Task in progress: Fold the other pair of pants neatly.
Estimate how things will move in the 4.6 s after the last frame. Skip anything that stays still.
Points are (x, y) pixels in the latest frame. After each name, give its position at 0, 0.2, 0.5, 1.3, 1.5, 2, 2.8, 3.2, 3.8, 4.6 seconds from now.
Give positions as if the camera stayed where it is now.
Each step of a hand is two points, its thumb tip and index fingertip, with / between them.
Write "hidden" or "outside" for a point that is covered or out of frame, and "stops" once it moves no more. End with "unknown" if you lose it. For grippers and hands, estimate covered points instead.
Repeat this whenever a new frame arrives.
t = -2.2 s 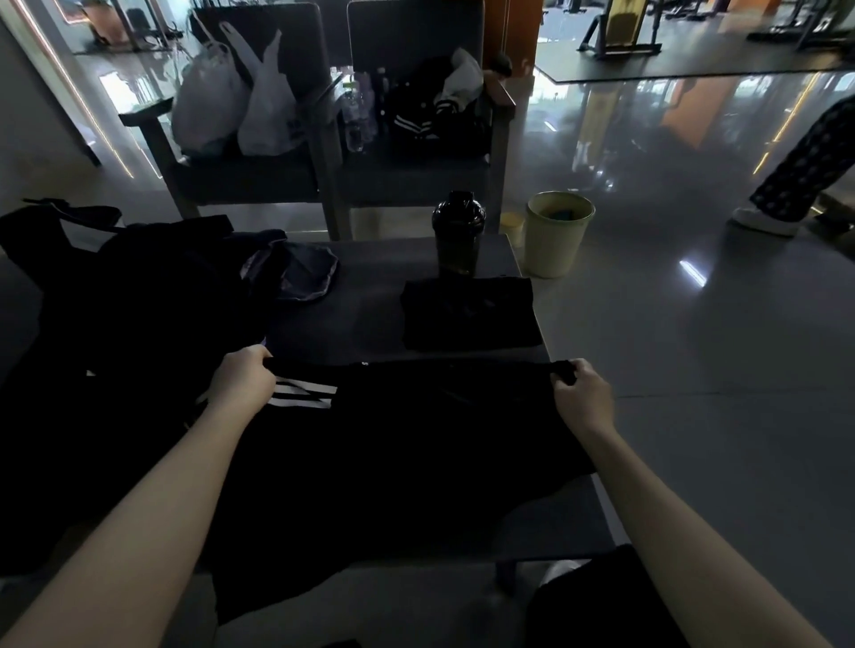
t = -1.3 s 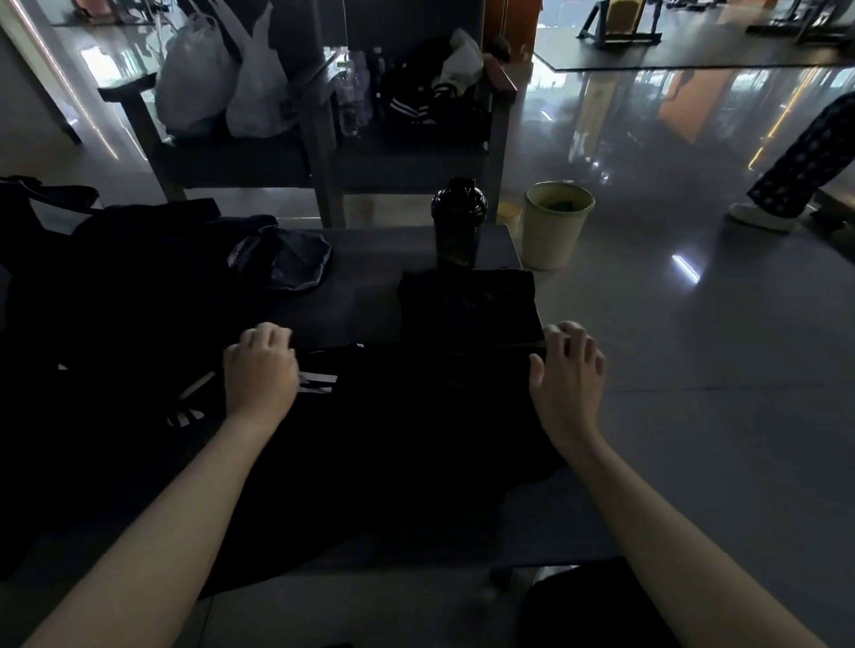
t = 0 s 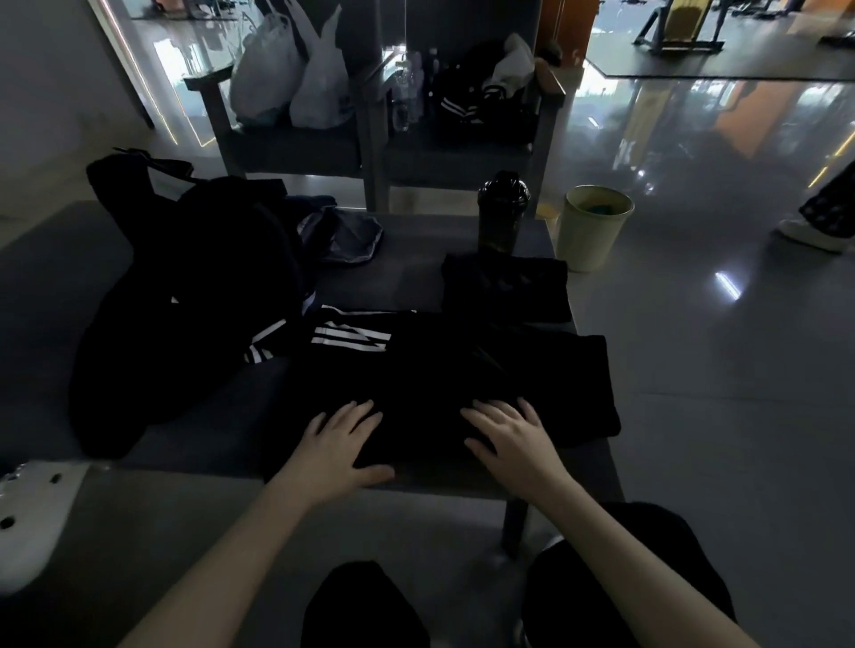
black pants with white stripes: (434, 385) (429, 394) (427, 404) (425, 411) (424, 415) (420, 422) (446, 418) (445, 415) (450, 412) (445, 405)
left hand: (399, 475)/(379, 410) (331, 467)/(371, 417) (303, 457)/(341, 439) (302, 416)/(299, 406) (296, 406)/(294, 407) (313, 415)/(299, 394) (437, 427)/(422, 387) (439, 422)/(424, 384) (453, 423)/(438, 386) (446, 414)/(441, 383)
right hand: (467, 435)/(464, 406) (468, 444)/(465, 412) (433, 487)/(444, 434) (448, 407)/(478, 442) (448, 413)/(471, 435) (445, 463)/(465, 452) (535, 420)/(560, 389) (594, 423)/(623, 412) (603, 413)/(617, 393) (522, 371)/(523, 343)

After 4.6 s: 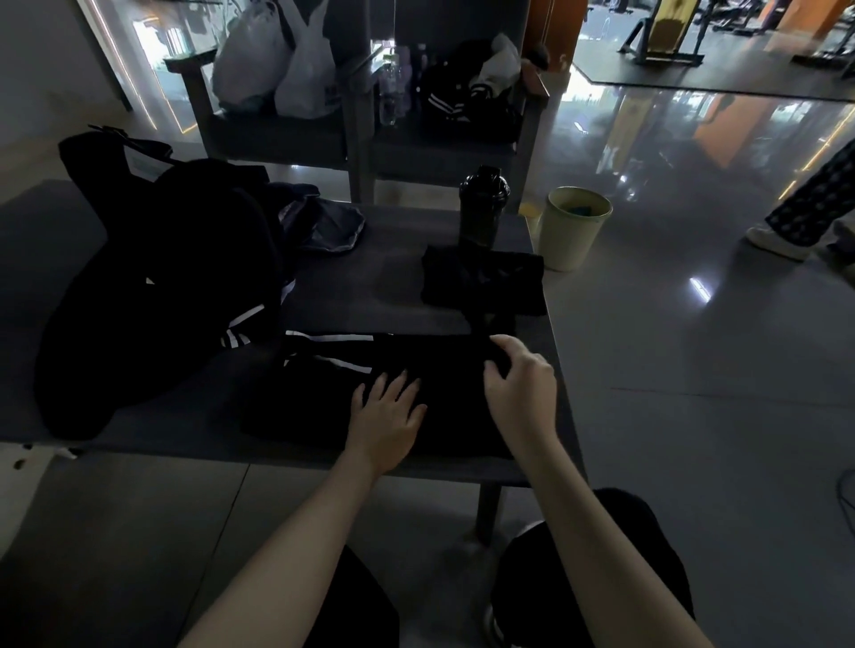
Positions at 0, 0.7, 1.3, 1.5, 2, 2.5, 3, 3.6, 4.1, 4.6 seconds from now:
black pants with white stripes: (421, 390) (389, 385) (407, 396) (411, 389) (430, 398) (430, 404) (430, 378) (421, 350) stops
left hand: (421, 400)/(417, 371) (389, 403)/(384, 371) (391, 403)/(394, 386) (430, 443)/(435, 425) (422, 484)/(408, 406) (387, 469)/(406, 426) (379, 387)/(388, 380) (382, 360)/(356, 341) (375, 348)/(351, 341) (400, 351)/(364, 327)
right hand: (495, 357)/(497, 331) (412, 390)/(415, 379) (439, 408)/(457, 370) (449, 409)/(468, 377) (465, 473)/(468, 418) (488, 469)/(476, 440) (484, 418)/(483, 401) (459, 344)/(457, 338) (463, 345)/(499, 309) (439, 357)/(468, 329)

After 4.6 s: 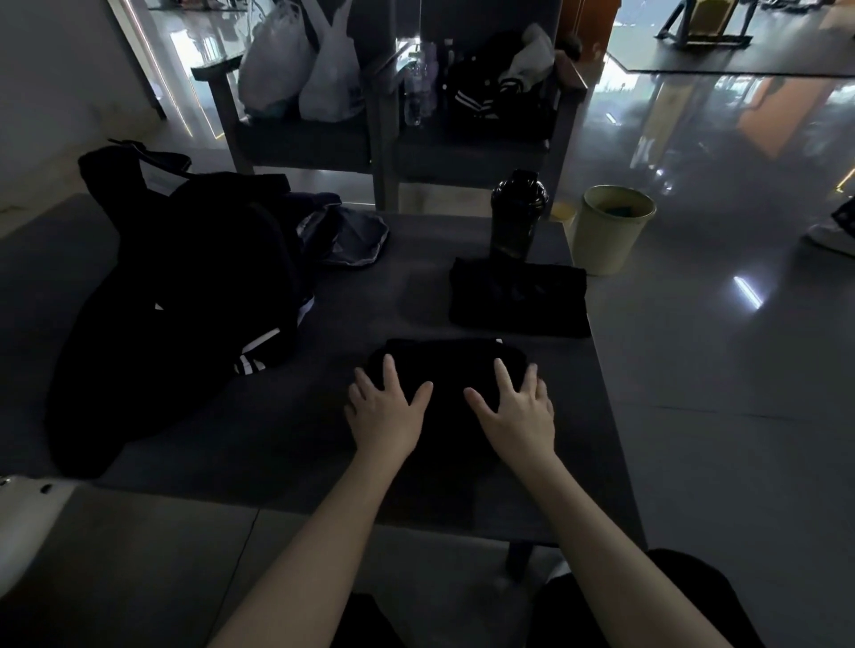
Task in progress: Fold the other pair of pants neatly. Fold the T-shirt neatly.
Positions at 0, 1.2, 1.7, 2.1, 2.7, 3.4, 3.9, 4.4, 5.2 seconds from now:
black pants with white stripes: (450, 390) (522, 276) (514, 292) (524, 285) stops
black T-shirt with striped sleeves: (230, 275) (230, 275) (230, 275) (230, 275) (230, 275) (240, 293) (322, 312) (387, 379) (438, 419)
left hand: (426, 381)/(386, 353) (495, 275)/(482, 236) (495, 276)/(484, 266) (461, 296)/(453, 274) (254, 334)/(192, 288) (279, 338)/(282, 340) (238, 368)/(237, 330) (277, 387)/(266, 342) (378, 334)/(383, 342)
right hand: (469, 389)/(502, 356) (545, 286)/(561, 254) (536, 291)/(538, 271) (504, 301)/(502, 280) (353, 407)/(360, 376) (258, 287)/(267, 298) (399, 258)/(388, 278) (445, 327)/(455, 337) (567, 332)/(565, 343)

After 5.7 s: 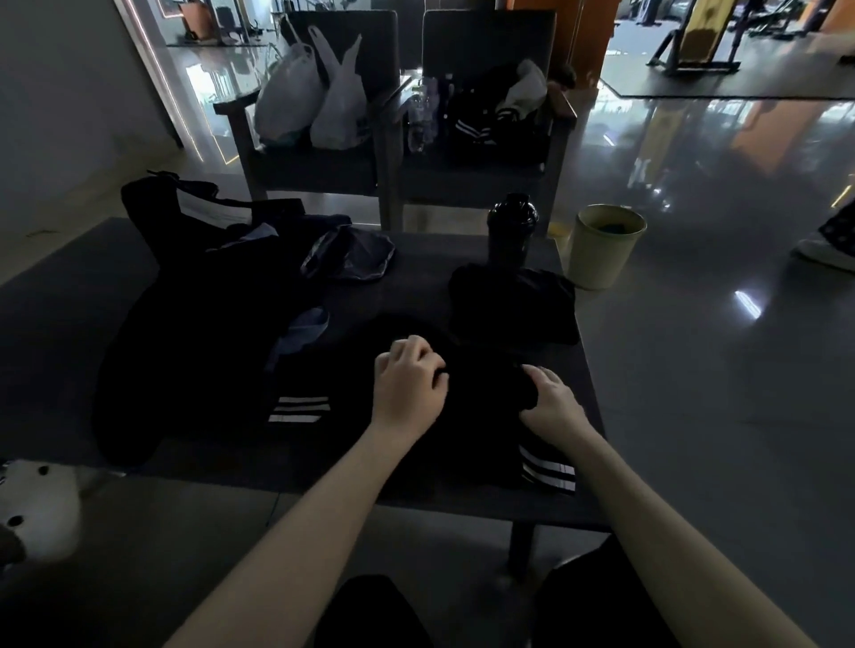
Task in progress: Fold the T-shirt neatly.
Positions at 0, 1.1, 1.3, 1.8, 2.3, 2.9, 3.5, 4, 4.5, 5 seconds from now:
black T-shirt with striped sleeves: (448, 421) (472, 390) (468, 374) (444, 380) (468, 368) (457, 372) (444, 391) (462, 409) (451, 400) (427, 367)
left hand: (446, 374)/(441, 364) (404, 321)/(405, 340) (374, 297)/(379, 301) (486, 299)/(475, 311) (383, 284)/(386, 294) (435, 270)/(436, 291) (376, 279)/(379, 291) (461, 355)/(460, 356) (501, 385)/(498, 337) (422, 280)/(442, 290)
right hand: (520, 410)/(526, 364) (601, 320)/(594, 327) (604, 320)/(599, 328) (471, 335)/(471, 328) (581, 307)/(573, 311) (508, 319)/(513, 334) (508, 391)/(507, 383) (503, 386)/(511, 384) (510, 351)/(504, 340) (495, 347)/(492, 353)

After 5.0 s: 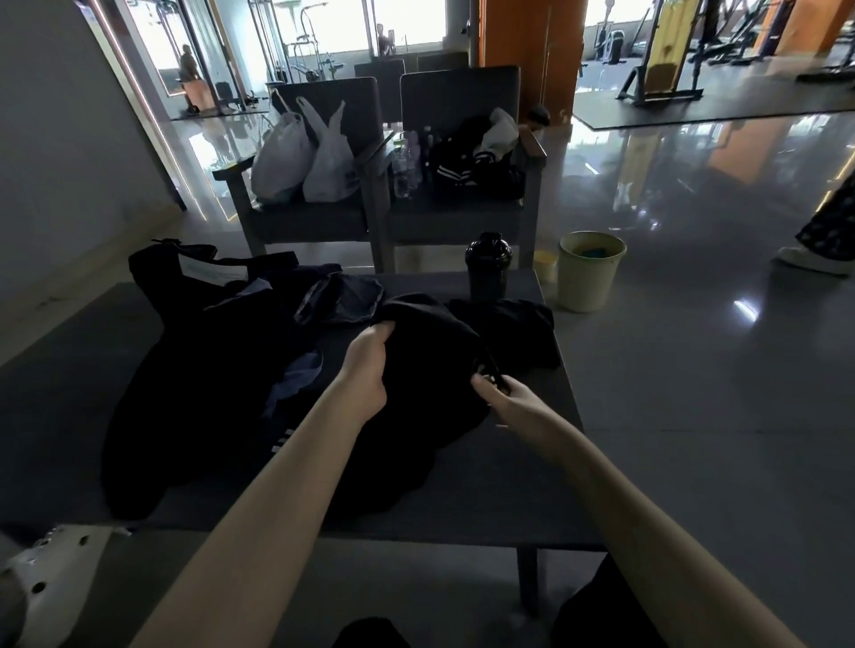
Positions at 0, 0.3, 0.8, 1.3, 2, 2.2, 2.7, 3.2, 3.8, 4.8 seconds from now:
black T-shirt with striped sleeves: (414, 401) (404, 401) (427, 420) (425, 426) (412, 384) (400, 376) (416, 394) (420, 399) (433, 440) (424, 399)
left hand: (398, 320)/(417, 328) (357, 333)/(367, 332) (452, 353)/(458, 352) (431, 360)/(437, 318) (340, 249)/(348, 263) (302, 220)/(309, 244) (308, 320)/(289, 317) (299, 279)/(284, 304) (309, 308)/(294, 294) (306, 302)/(311, 303)
right hand: (470, 376)/(469, 382) (465, 355)/(464, 351) (460, 380)/(466, 357) (480, 336)/(478, 338) (519, 375)/(529, 372) (517, 312)/(534, 333) (572, 239)/(571, 255) (591, 206)/(582, 233) (549, 238)/(555, 252) (542, 282)/(539, 288)

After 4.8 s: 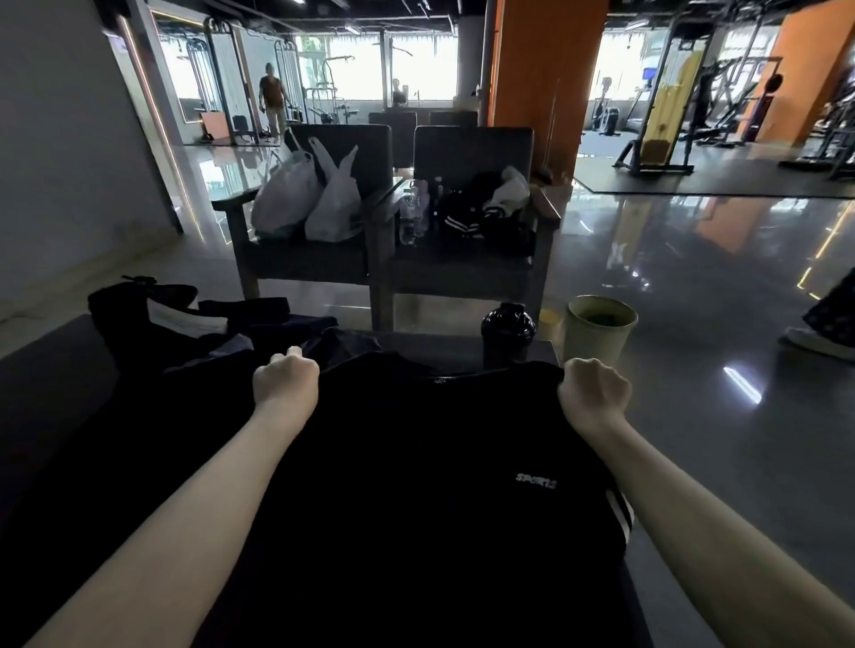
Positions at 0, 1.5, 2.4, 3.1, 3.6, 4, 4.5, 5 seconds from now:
black T-shirt with striped sleeves: (427, 514) (426, 575) (437, 595) (428, 566) (429, 601) outside outside (443, 590)
left hand: (293, 374)/(299, 374) (322, 607)/(288, 563) (250, 570)/(239, 568) (266, 600)/(243, 590) (241, 600)/(236, 558) outside/(286, 597) (240, 581)/(238, 623) (201, 534)/(223, 545)
right hand: (578, 375)/(572, 380) (525, 618)/(537, 573) (635, 626)/(625, 598) (589, 630)/(614, 595) outside/(623, 617) outside/(539, 628) outside (663, 607)/(649, 627)

